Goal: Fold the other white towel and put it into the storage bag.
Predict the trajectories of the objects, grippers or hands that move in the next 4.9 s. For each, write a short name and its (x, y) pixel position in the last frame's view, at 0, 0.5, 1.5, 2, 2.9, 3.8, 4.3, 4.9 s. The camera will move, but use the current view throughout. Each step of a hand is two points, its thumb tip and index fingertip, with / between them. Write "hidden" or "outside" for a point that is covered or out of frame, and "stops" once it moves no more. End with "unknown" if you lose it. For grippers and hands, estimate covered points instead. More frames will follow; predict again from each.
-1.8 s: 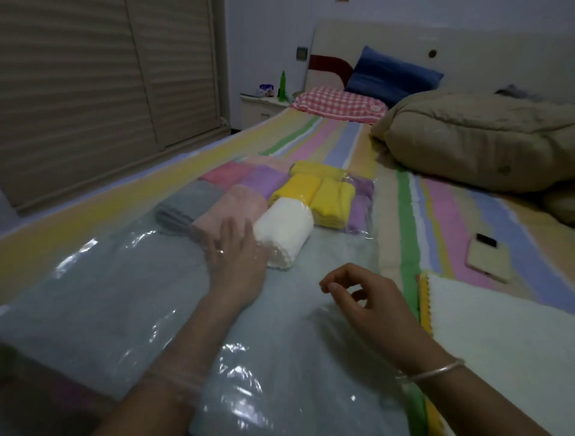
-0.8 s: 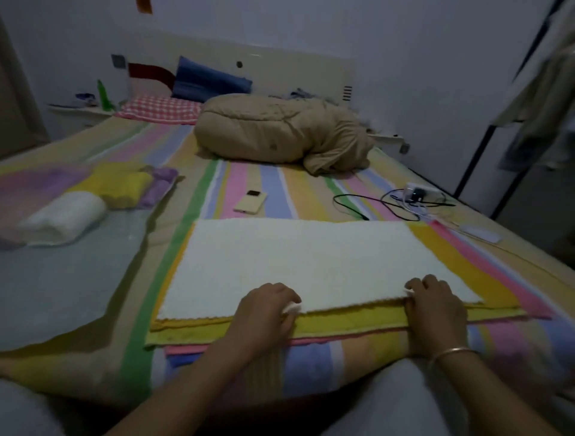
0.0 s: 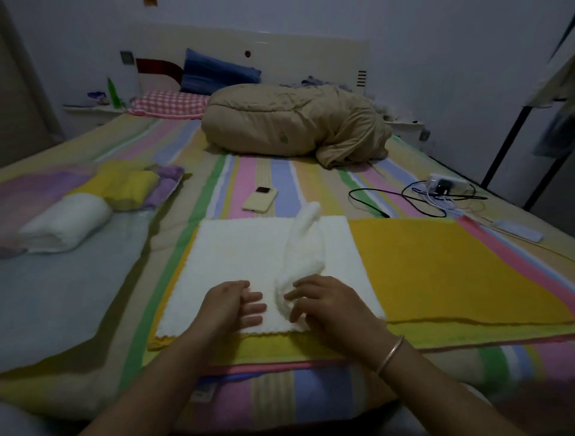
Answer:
white towel with scalloped edges: (279, 270) (269, 274) (262, 277) (248, 275) (260, 271) (243, 270) (225, 276) (213, 263)
left hand: (247, 284)/(254, 286) (268, 257)/(263, 260) (222, 289)/(239, 280) (164, 306)/(186, 283) (262, 297)/(271, 280) (280, 283)/(280, 256) (173, 304)/(191, 288) (217, 294)/(226, 288)
right hand: (307, 310)/(296, 318) (300, 266)/(281, 239) (251, 210)/(243, 206) (208, 218)/(199, 214) (321, 253)/(321, 243) (281, 205)/(278, 198) (199, 220)/(203, 210) (250, 307)/(231, 274)

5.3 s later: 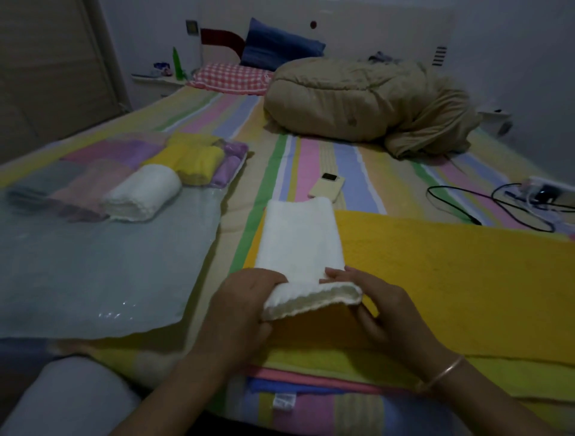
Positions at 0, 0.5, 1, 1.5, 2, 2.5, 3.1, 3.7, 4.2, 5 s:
white towel with scalloped edges: (303, 256) (314, 288) (314, 285) (309, 249) (306, 247) (172, 330) outside (32, 286) (179, 211) (197, 189)
clear plastic storage bag: (108, 234) (108, 234) (108, 234) (108, 234) (108, 234) (108, 234) (108, 234) (84, 230) (86, 236) (115, 242)
left hand: (262, 324)/(285, 287) (290, 290)/(279, 290) (297, 346)/(315, 300) (304, 218)/(290, 220) (305, 227)/(304, 216) (164, 304)/(197, 280) outside (54, 276)/(64, 259) (178, 208)/(190, 199) (192, 217)/(188, 192)
right hand: (347, 298)/(326, 275) (347, 299)/(344, 296) (347, 290)/(357, 273) (328, 227)/(344, 223) (317, 220)/(327, 229) (233, 238)/(240, 245) (93, 333)/(102, 304) (64, 258)/(80, 261) (103, 258)/(106, 261) (205, 248)/(203, 231)

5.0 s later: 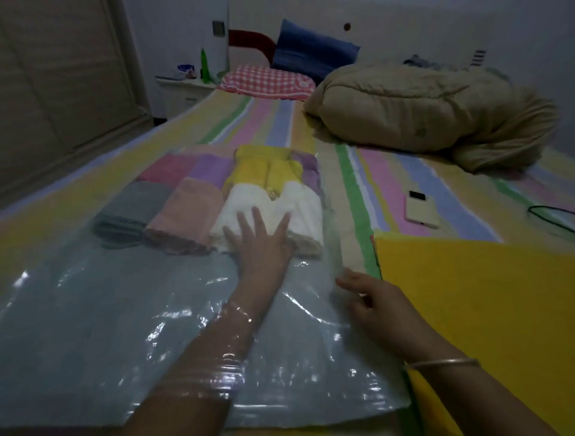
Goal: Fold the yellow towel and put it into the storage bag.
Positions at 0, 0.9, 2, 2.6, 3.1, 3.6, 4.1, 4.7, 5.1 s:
golden yellow textured towel: (494, 315) (494, 315) (437, 316) (424, 334) (430, 329) (446, 327) (442, 327) (408, 311) (392, 314)
clear plastic storage bag: (198, 274) (224, 263) stops
left hand: (290, 247)/(284, 217) outside (507, 329)/(512, 335) (489, 305)/(472, 316) (504, 311)/(491, 317) (447, 363)/(457, 335) (425, 358)/(415, 326) outside/(537, 368) outside
right hand: (346, 296)/(333, 273) outside outside (549, 253)/(539, 241) (543, 242)/(550, 238) (383, 238)/(393, 236) (363, 242)/(365, 228) (555, 287)/(542, 268) (554, 264)/(537, 252)

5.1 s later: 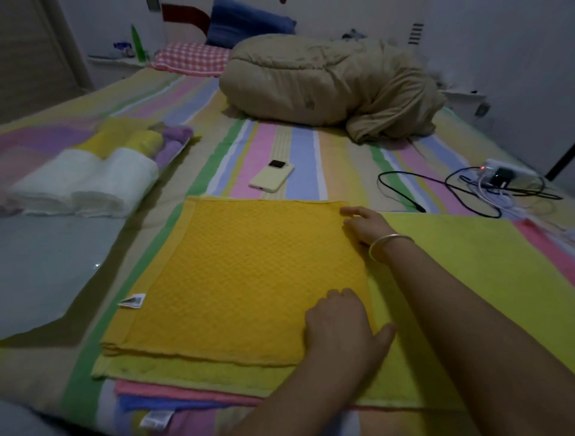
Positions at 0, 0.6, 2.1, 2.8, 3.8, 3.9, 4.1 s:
golden yellow textured towel: (252, 277) (235, 272) (190, 270) (207, 315) (221, 284) (225, 268) (233, 258)
left hand: (390, 321)/(350, 304) (279, 298)/(289, 253) (211, 353)/(212, 295) (160, 335)/(162, 329) (182, 285)/(192, 266) (191, 244)/(188, 236) (195, 224)/(188, 227)
right hand: (347, 219)/(340, 209) (307, 189)/(308, 180) (227, 325)/(215, 309) (260, 329)/(264, 331) (253, 355)/(248, 291) (259, 286)/(268, 257) (272, 233)/(282, 238)

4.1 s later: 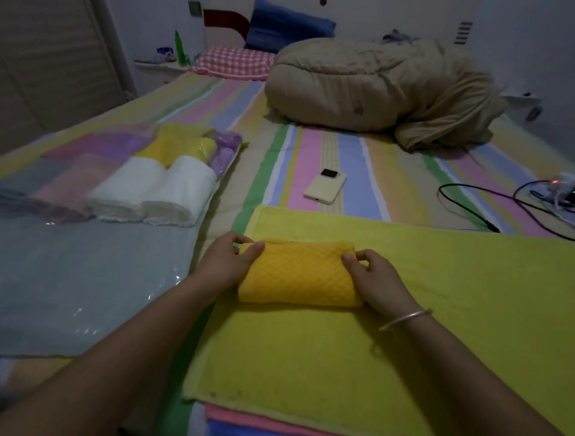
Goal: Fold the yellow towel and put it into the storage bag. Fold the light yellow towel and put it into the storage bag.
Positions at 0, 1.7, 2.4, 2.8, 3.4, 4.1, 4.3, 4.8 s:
golden yellow textured towel: (299, 274) outside outside outside outside outside outside hidden
clear plastic storage bag: (94, 234) (94, 234) (40, 237) (31, 241) outside (165, 240) stops
left hand: (264, 238)/(253, 240) outside outside outside outside (96, 384)/(125, 361) (231, 428)/(260, 412) (473, 388)/(476, 380)
right hand: (342, 251)/(348, 255) (95, 332)/(86, 312) (30, 270)/(45, 266) (40, 285)/(39, 278) (46, 309)/(32, 293) (149, 341)/(155, 322) (348, 388)/(343, 372) outside

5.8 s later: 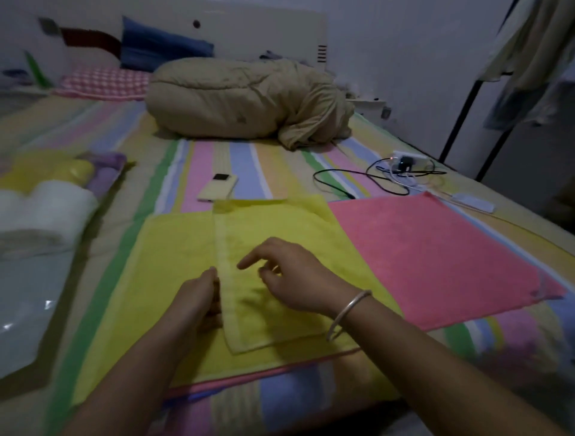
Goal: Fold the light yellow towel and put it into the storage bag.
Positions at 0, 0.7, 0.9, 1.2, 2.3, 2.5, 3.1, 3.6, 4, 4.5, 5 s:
light yellow towel: (243, 283) (238, 297) (236, 293) (235, 287) (223, 285) (225, 284) (224, 285) (195, 293) (196, 292) (200, 296) (192, 293)
left hand: (217, 268)/(233, 285) (240, 299)/(232, 287) (237, 298)/(219, 267) (186, 291)/(200, 269) (210, 313)/(205, 284) (219, 324)/(207, 302) (240, 300)/(256, 294) (171, 280)/(191, 293) (183, 289)/(170, 293) (188, 307)/(184, 292) (150, 310)/(154, 283)
right hand: (262, 269)/(239, 264) (230, 205)/(233, 205) (231, 202)/(234, 200) (208, 187)/(212, 192) (262, 271)/(268, 244) (306, 276)/(316, 249) (306, 264)/(295, 255) (194, 264)/(191, 242) (251, 224)/(234, 197) (221, 206)/(228, 187) (179, 184)/(181, 183)

